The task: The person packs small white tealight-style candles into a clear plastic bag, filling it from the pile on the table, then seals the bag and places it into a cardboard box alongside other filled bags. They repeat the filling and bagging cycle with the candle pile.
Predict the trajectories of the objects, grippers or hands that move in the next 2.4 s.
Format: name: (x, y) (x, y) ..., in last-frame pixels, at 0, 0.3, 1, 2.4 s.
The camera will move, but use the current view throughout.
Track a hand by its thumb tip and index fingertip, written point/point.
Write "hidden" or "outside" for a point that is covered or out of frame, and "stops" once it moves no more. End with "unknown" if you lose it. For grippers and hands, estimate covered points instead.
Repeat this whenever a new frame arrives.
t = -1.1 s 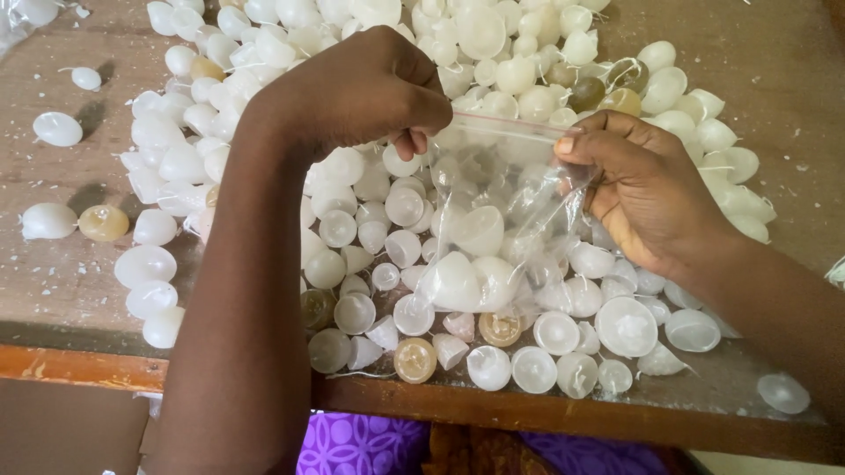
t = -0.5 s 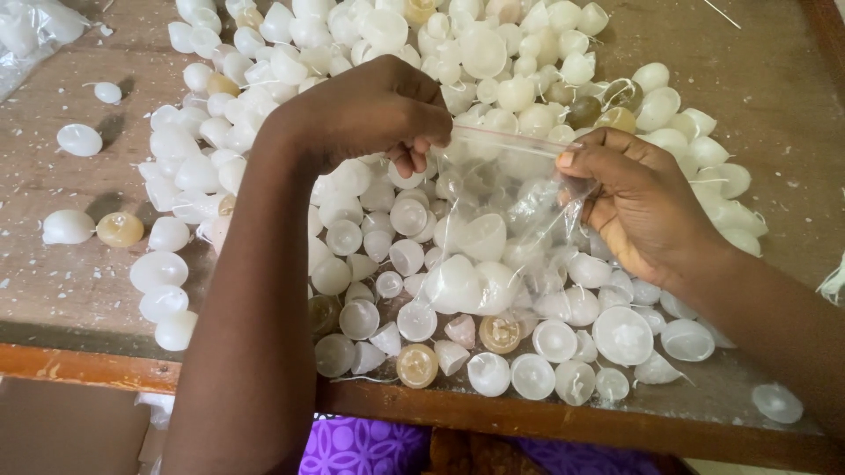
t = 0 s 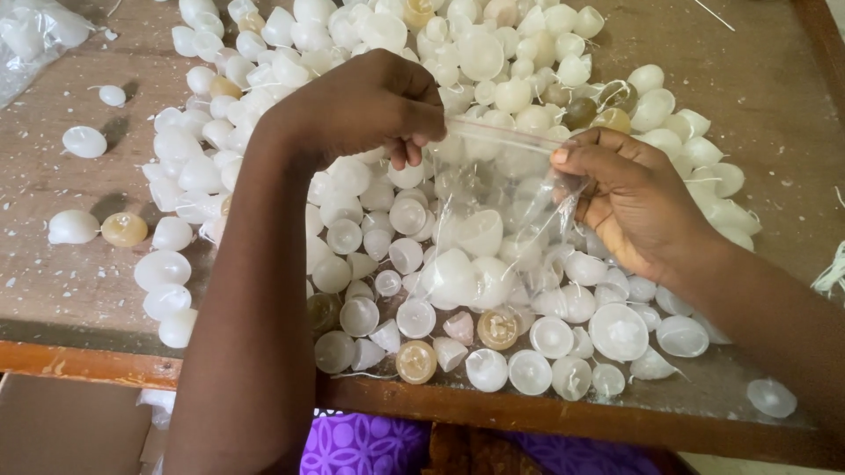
clear zip bag with white candles: (499, 218) (492, 224) (408, 337) outside
left hand: (437, 132)/(430, 139) (489, 147)/(473, 157) (355, 349)/(368, 268) outside/(100, 461)
right hand: (568, 158)/(570, 155) (561, 157)/(551, 154) (451, 318)/(431, 306) (178, 450)/(180, 427)

